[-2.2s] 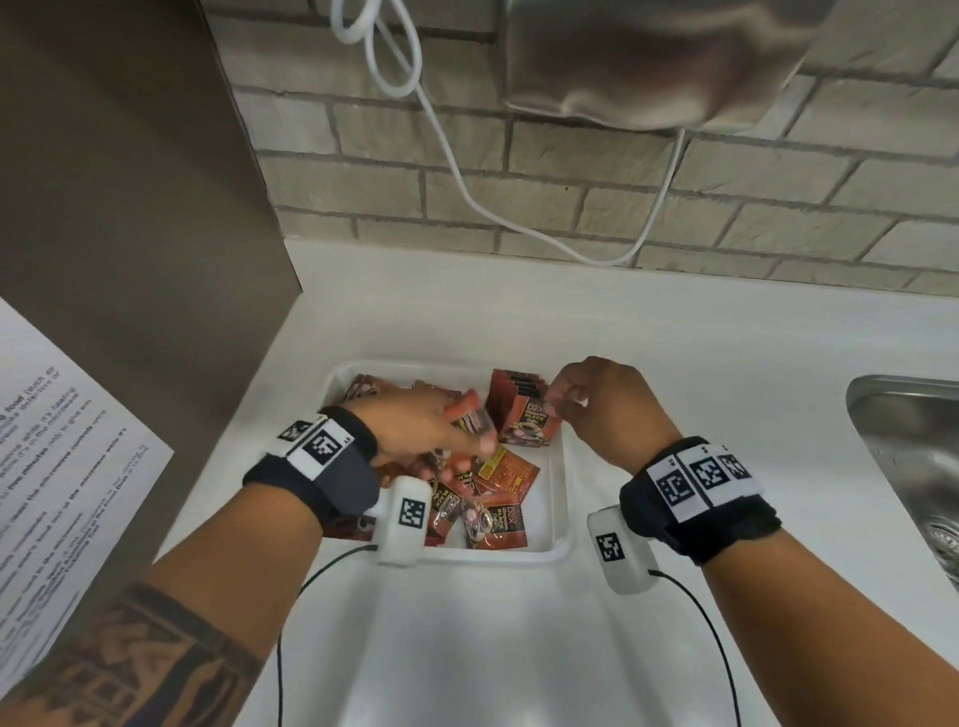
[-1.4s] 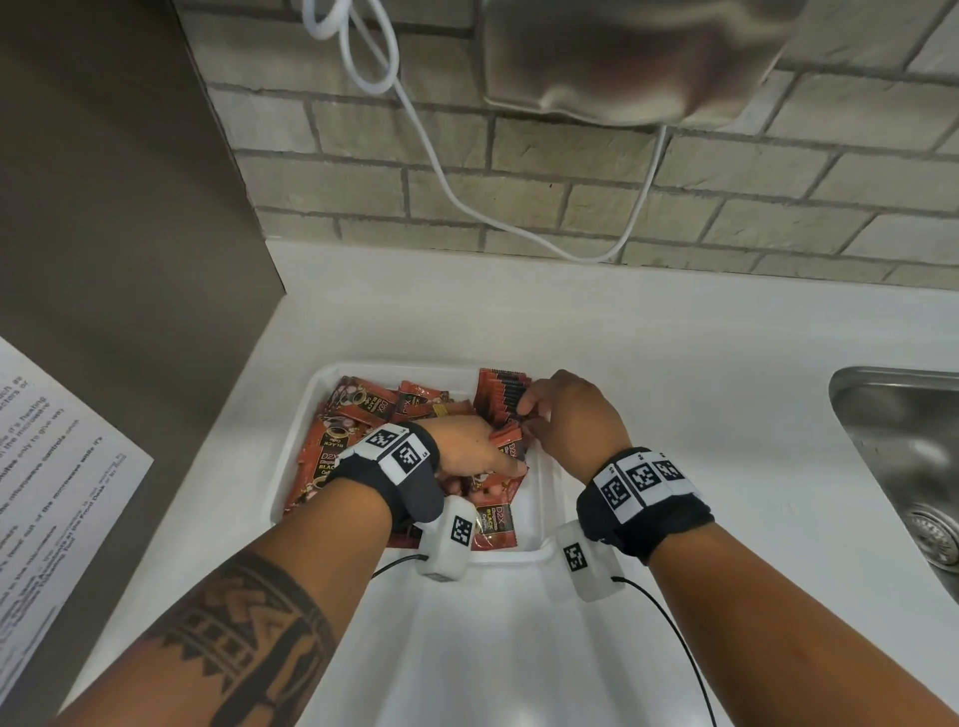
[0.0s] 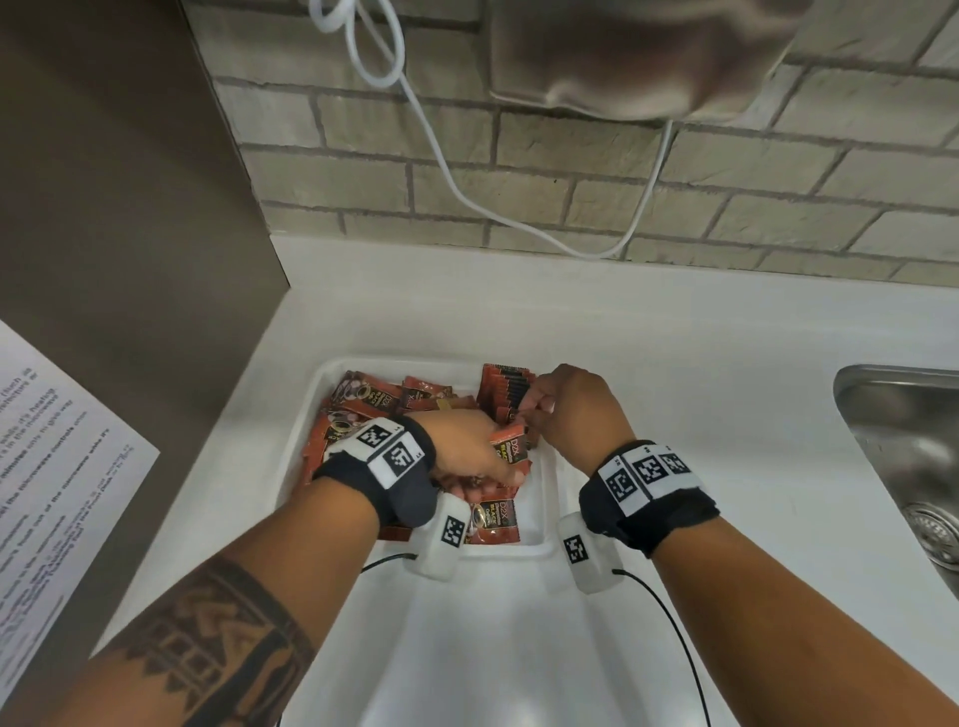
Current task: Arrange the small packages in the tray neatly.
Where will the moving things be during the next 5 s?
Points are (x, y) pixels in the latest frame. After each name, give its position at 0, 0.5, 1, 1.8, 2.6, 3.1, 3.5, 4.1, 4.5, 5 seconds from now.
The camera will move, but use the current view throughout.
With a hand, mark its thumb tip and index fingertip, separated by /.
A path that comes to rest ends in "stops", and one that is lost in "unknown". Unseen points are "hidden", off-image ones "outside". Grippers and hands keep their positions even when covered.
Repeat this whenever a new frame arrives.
red coffee sachet: (509, 444) (516, 437) (512, 430) (510, 430) (516, 414) hidden hidden hidden hidden hidden
red coffee sachet: hidden hidden hidden (429, 359) (516, 444) (518, 442) (514, 439) (518, 424) stops
left hand: (520, 478)/(500, 483) (526, 468)/(498, 481) (523, 463)/(508, 474) (474, 378)/(449, 391) (531, 474)/(501, 480) (532, 470)/(506, 479) (523, 473)/(510, 480) (496, 464)/(459, 468) (529, 471)/(527, 454) (531, 469)/(526, 459)
right hand: (526, 412)/(522, 418) (535, 417)/(529, 406) (532, 408)/(541, 414) (536, 417)/(535, 420) (535, 421)/(530, 410) (536, 427)/(535, 429) (539, 434)/(532, 438) (547, 407)/(542, 408) (533, 414)/(530, 420) (531, 413)/(524, 417)

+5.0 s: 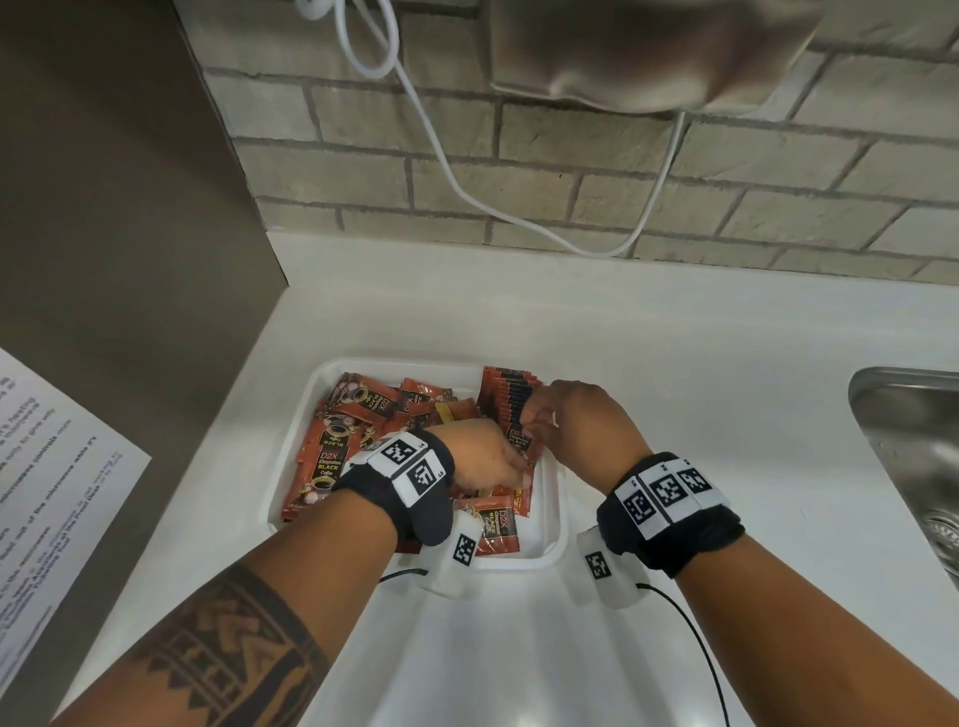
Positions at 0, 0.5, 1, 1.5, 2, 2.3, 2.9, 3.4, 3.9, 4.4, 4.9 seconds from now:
orange-backed coffee sachet: (491, 485) (491, 485) (491, 485) (491, 485) (491, 485) (491, 485) (491, 485) (491, 485) (491, 485) (488, 501) (485, 517)
bunch of orange-red coffee sachets: hidden hidden hidden hidden hidden hidden (449, 442) (459, 430) (470, 468) (474, 475) (461, 460)
left hand: (531, 478)/(527, 466) (532, 480)/(528, 474) (447, 437)/(454, 437) (461, 449)/(478, 436) (443, 439)/(443, 432) (434, 446)/(444, 405) (436, 468)/(439, 420) (462, 445)/(455, 427) (466, 490)/(459, 463) (466, 500)/(476, 457) (469, 471)/(457, 460)
right hand: (532, 420)/(525, 423) (538, 425)/(530, 420) (504, 500)/(495, 490) (495, 492)/(491, 451) (498, 485)/(493, 451) (504, 487)/(492, 452) (506, 485)/(493, 456) (505, 484)/(491, 457) (490, 503)/(495, 476) (500, 517)/(503, 485) (516, 507)/(498, 497)

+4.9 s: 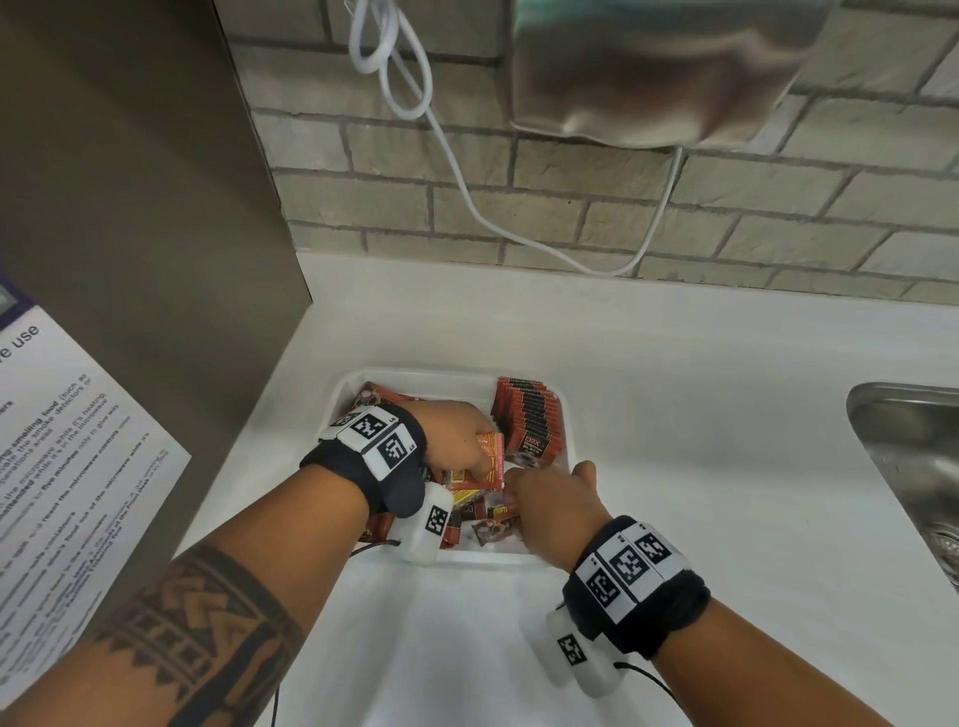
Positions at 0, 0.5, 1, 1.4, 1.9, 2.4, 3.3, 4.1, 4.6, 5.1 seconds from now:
red coffee sachet: (496, 528) (519, 502) (535, 423) (525, 372) (546, 354) (552, 373) (487, 371) (538, 372) (573, 354) (540, 342)
orange-backed coffee sachet: (505, 510) (528, 491) (515, 446) (498, 398) (462, 380) (472, 379) hidden (484, 386) (506, 363) (503, 373)
bunch of orange-red coffee sachets: (479, 462) (480, 455) (461, 437) (465, 434) (426, 421) (429, 419) (440, 413) (450, 429) (462, 420) (475, 424)
left hand: (487, 472)/(475, 462) (492, 460)/(480, 456) (483, 417)/(482, 417) (481, 388)/(494, 352) (455, 368)/(456, 346) (462, 366)/(458, 350) (467, 365)/(469, 354) (481, 366)/(483, 365) (478, 389)/(474, 343) (510, 394)/(506, 376)
right hand: (531, 507)/(514, 498) (532, 491)/(528, 489) (533, 441)/(549, 428) (513, 393)/(521, 389) (533, 384)/(543, 365) (554, 355)/(540, 347) (527, 351)/(527, 341) (499, 385)/(502, 371) (537, 362)/(536, 346) (507, 341)/(509, 323)

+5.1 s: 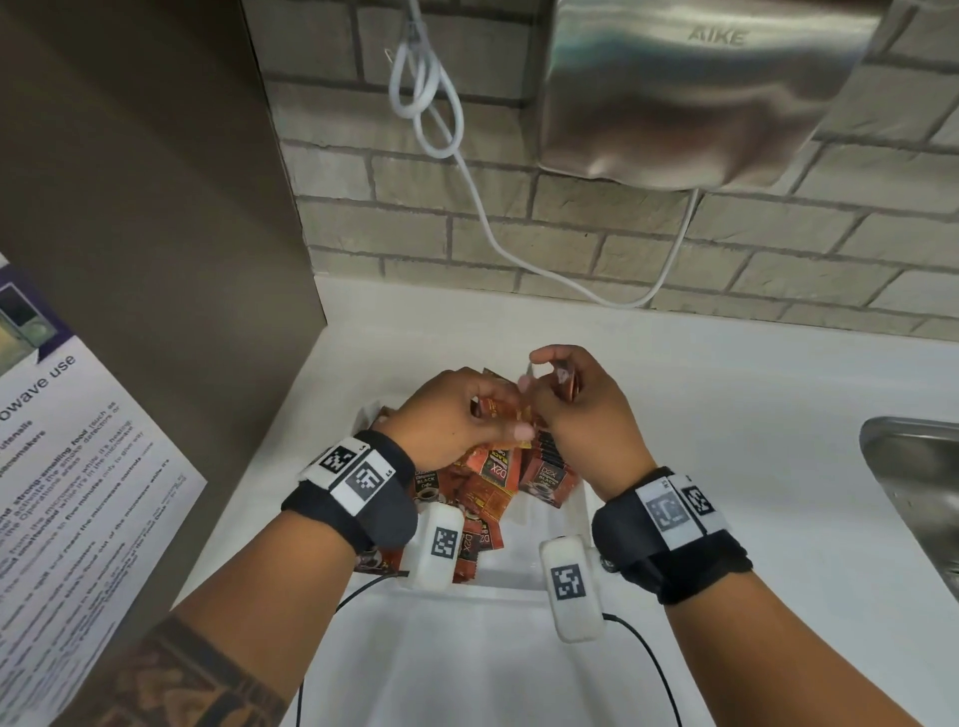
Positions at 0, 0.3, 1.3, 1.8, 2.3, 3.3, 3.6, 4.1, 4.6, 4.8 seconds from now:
red coffee sachet: (565, 378) (585, 379) (577, 394) (575, 392) (580, 396) (546, 433) (577, 418) (562, 445) (564, 453) (565, 455)
bunch of orange-red coffee sachets: (496, 457) (481, 457) (471, 450) (475, 437) (469, 466) (460, 472) (464, 438) (493, 370) (528, 381) (524, 382)
red coffee sachet: (498, 399) (502, 388) (521, 405) (517, 390) (512, 411) (515, 447) (528, 440) (524, 407) hidden hidden
left hand: (533, 428)/(526, 409) (501, 406)/(510, 405) (499, 399)/(500, 391) (492, 395)/(494, 384) (499, 424)/(513, 417) (517, 466)/(522, 447) (486, 409)/(488, 386) (471, 371)/(475, 383) (511, 396)/(498, 398) (506, 388)/(492, 388)
right hand: (530, 376)/(532, 357) (541, 373)/(549, 355) (531, 410)/(538, 377) (554, 411)/(539, 365) (526, 391)/(537, 383) (511, 479)/(512, 439) (541, 457)/(533, 427) (530, 425)/(524, 408) (515, 416)/(513, 402) (515, 411)/(512, 398)

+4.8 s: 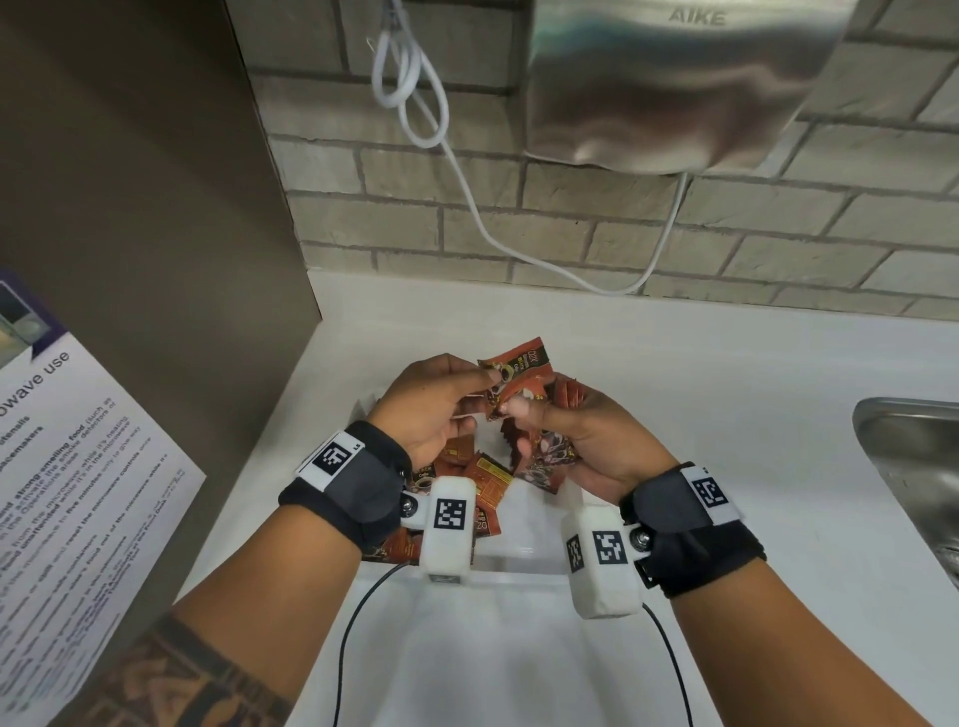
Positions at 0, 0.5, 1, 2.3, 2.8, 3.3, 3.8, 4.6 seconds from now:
bunch of orange-red coffee sachets: (515, 369) (547, 386) (544, 397) (529, 395) (516, 406) (523, 406) (475, 448) (539, 486)
red coffee sachet: hidden hidden hidden hidden hidden (540, 411) (547, 466) (553, 463)
left hand: (498, 376)/(484, 376) (509, 402)/(505, 366) (522, 402)/(519, 375) (551, 380)/(562, 358) (546, 421)/(549, 394) (552, 445)/(553, 403) (485, 486)/(474, 491) (535, 518)/(523, 521)
right hand: (507, 397)/(505, 386) (549, 375)/(544, 345) (513, 379)/(514, 355) (531, 401)/(519, 391) (540, 398)/(543, 377) (549, 395)/(549, 379) (565, 447)/(563, 448) (564, 457)/(555, 449)

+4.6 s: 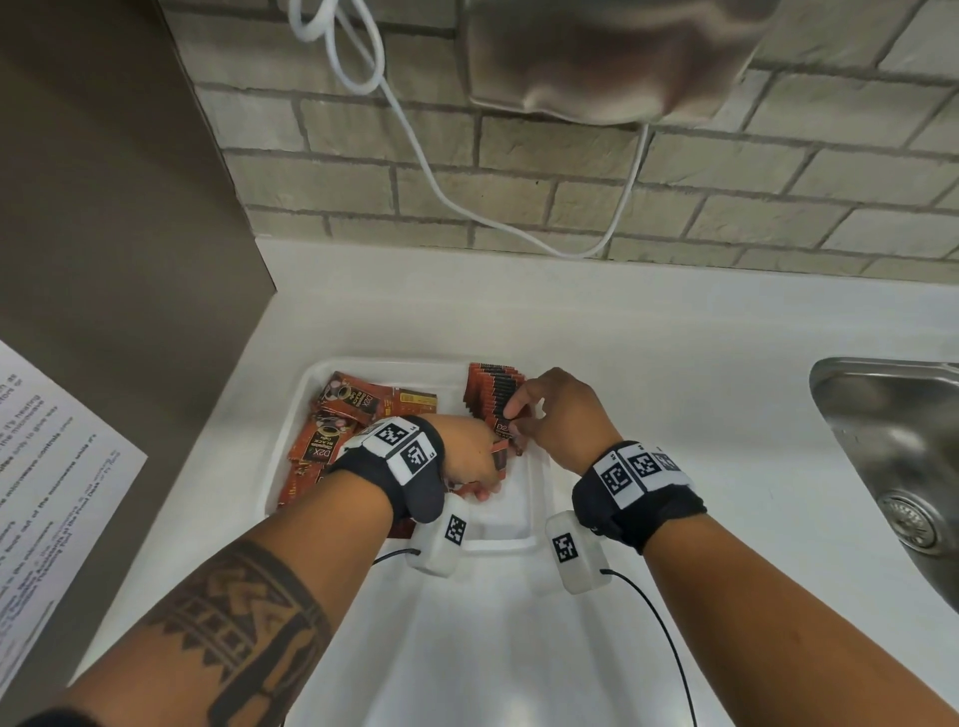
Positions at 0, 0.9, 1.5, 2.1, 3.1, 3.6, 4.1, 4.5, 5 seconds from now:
bunch of orange-red coffee sachets: (499, 454) (481, 447) (475, 410) (480, 451) (494, 455) (472, 411) (456, 442) (498, 466) (499, 465)
red coffee sachet: hidden hidden (488, 418) (507, 447) (513, 442) hidden hidden hidden hidden
red coffee sachet: hidden hidden hidden hidden hidden (485, 416) (500, 439) (513, 444) (514, 445)
left hand: (494, 485)/(484, 489) (498, 482)/(487, 479) (499, 453)/(503, 425) (504, 487)/(468, 489) (512, 488)/(483, 493) (497, 456)/(505, 438) (462, 488)/(437, 482) (504, 511)/(477, 507) (507, 505)/(485, 502)
right hand: (524, 424)/(514, 416) (519, 408)/(518, 406) (504, 410)/(506, 400) (523, 427)/(517, 434) (517, 435)/(520, 423) (499, 426)/(509, 415) (522, 425)/(519, 426) (522, 443)/(518, 442) (524, 442)/(520, 429)

